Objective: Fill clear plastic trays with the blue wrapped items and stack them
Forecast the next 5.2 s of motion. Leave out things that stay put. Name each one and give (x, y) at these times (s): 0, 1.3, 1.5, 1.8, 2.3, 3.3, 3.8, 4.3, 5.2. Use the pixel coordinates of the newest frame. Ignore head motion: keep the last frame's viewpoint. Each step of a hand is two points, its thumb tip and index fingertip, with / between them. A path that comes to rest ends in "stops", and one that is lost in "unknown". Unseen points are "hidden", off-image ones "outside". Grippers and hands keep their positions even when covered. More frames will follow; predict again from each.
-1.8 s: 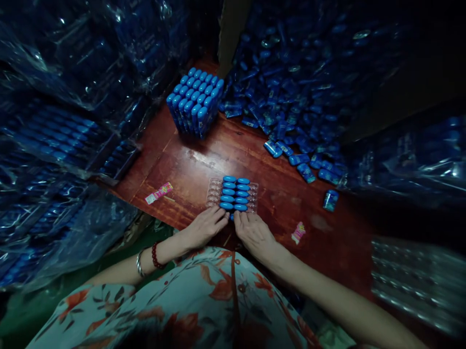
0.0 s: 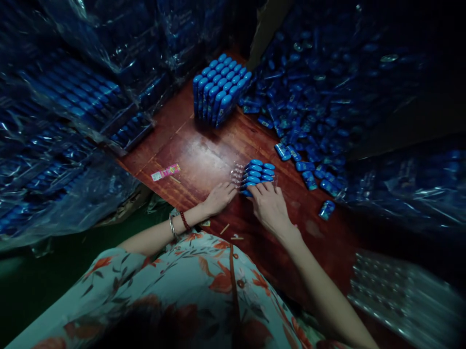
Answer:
clear plastic tray: (254, 180) (246, 176) (247, 175) (247, 174) (247, 176) (249, 177) (249, 178) (245, 178) (245, 180)
blue wrapped item: (245, 191) (240, 187) (243, 184) (252, 184) stops
blue wrapped item: hidden (251, 195) (252, 192) (250, 193) (242, 192) (244, 190) (243, 190) (240, 191) (248, 193)
left hand: (234, 194)/(236, 193) (233, 196)/(242, 187) (236, 190)/(244, 183) (237, 207)/(239, 197) (237, 199)/(243, 192) (227, 195)/(235, 196) (231, 194)/(234, 196) (226, 195)/(232, 197) (227, 195)/(241, 190)
right hand: (251, 195)/(248, 189) (254, 201)/(251, 193) (250, 196)/(247, 190) (250, 198)/(247, 191) (262, 205)/(261, 204) (248, 202)/(250, 205) (249, 203)/(251, 206) (248, 198)/(257, 195) (252, 199)/(256, 195)

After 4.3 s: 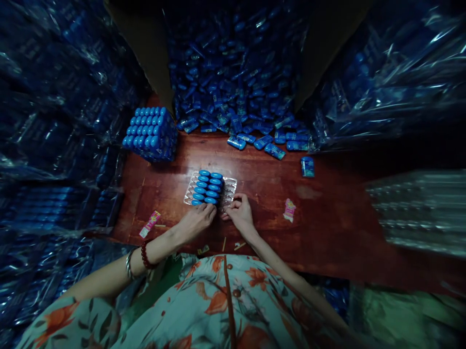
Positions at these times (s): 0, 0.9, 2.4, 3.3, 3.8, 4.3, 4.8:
blue wrapped item: (210, 207) (213, 207) (224, 204) stops
blue wrapped item: hidden hidden (238, 144) (197, 176) (200, 178) (203, 181) (203, 181)
blue wrapped item: hidden hidden hidden hidden hidden (250, 142) (192, 162)
blue wrapped item: hidden hidden hidden hidden hidden (252, 135) (245, 176)
left hand: (205, 216)/(213, 214) (203, 216)/(213, 204) (236, 147)/(239, 145) (195, 178)/(196, 173) (202, 181)/(209, 179) (245, 145)/(253, 140) (191, 161)/(188, 151)

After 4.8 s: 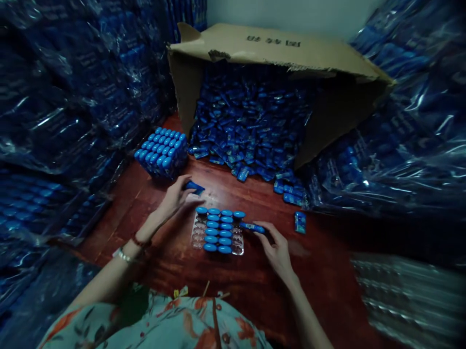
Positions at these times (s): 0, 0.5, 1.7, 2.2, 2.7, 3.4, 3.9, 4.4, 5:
blue wrapped item: (194, 187) (193, 219) hidden hidden (204, 237) stops
blue wrapped item: (252, 228) (237, 223) hidden hidden (242, 257) stops
heap of blue wrapped items: (251, 121) (251, 121) (247, 126) (243, 132) (241, 173) (232, 205) stops
left hand: (196, 189)/(195, 179) (189, 224)/(194, 216) (221, 103)/(216, 99) (231, 112)/(230, 111) (235, 142)/(235, 140) (201, 195)/(207, 184) (200, 267)/(196, 241) (165, 241)/(163, 231) (170, 239)/(166, 227)
right hand: (259, 230)/(257, 223) (245, 226)/(234, 220) (286, 110)/(283, 118) (257, 121)/(257, 125) (245, 147)/(249, 154) (253, 203)/(252, 196) (242, 224)/(237, 215) (227, 214)/(234, 218) (213, 208)/(209, 203)

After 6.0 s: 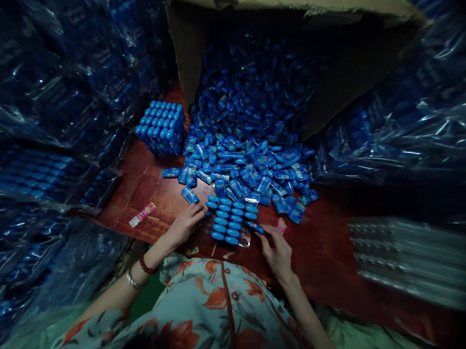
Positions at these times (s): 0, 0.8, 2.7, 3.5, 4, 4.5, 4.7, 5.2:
blue wrapped item: (190, 196) (191, 196) (184, 201) (191, 213) (203, 218) (203, 223) (205, 225) (206, 220)
blue wrapped item: hidden hidden hidden (270, 201) (265, 239) (249, 237) (248, 236) (246, 232)
left hand: (200, 216)/(212, 210) (187, 195)/(182, 185) (185, 199)/(180, 183) (193, 214)/(191, 206) (199, 221)/(208, 216) (198, 228)/(208, 224) (199, 233)/(210, 229) (196, 216)/(204, 210)
right hand: (262, 234)/(259, 227) (260, 221)/(254, 210) outside/(460, 335) (266, 209)/(262, 198) (268, 239)/(275, 235) (259, 246)/(244, 234) (255, 243)/(241, 233) (275, 223)/(272, 213)

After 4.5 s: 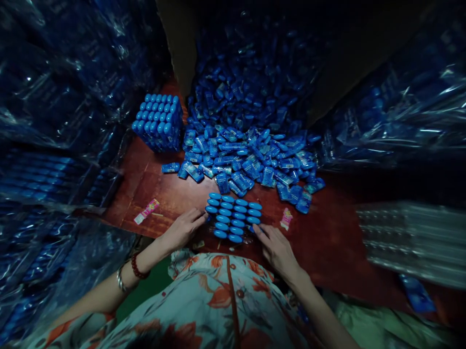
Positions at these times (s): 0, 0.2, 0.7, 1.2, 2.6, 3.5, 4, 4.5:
blue wrapped item: hidden hidden (221, 171) (221, 171) (207, 223) (207, 218) stops
blue wrapped item: hidden hidden (283, 192) (285, 208) (250, 231) stops
blue wrapped item: hidden hidden hidden hidden (192, 175) (188, 193) (187, 230) (188, 224)
blue wrapped item: hidden hidden (298, 196) (298, 196) (298, 196) (283, 215) (282, 237) (269, 243)
left hand: (202, 223)/(212, 218) (204, 227)/(214, 223) (199, 211)/(206, 204) (222, 185)/(220, 177) (203, 233)/(215, 227) (190, 196)/(192, 186) (187, 232)/(189, 224) (186, 230)/(183, 219)
right hand: (264, 237)/(249, 226) (260, 234)/(245, 226) (280, 214)/(277, 203) (279, 211)/(284, 199) (255, 236)/(245, 226) (281, 220)/(285, 206) (280, 240)/(286, 228) (272, 249)/(275, 238)

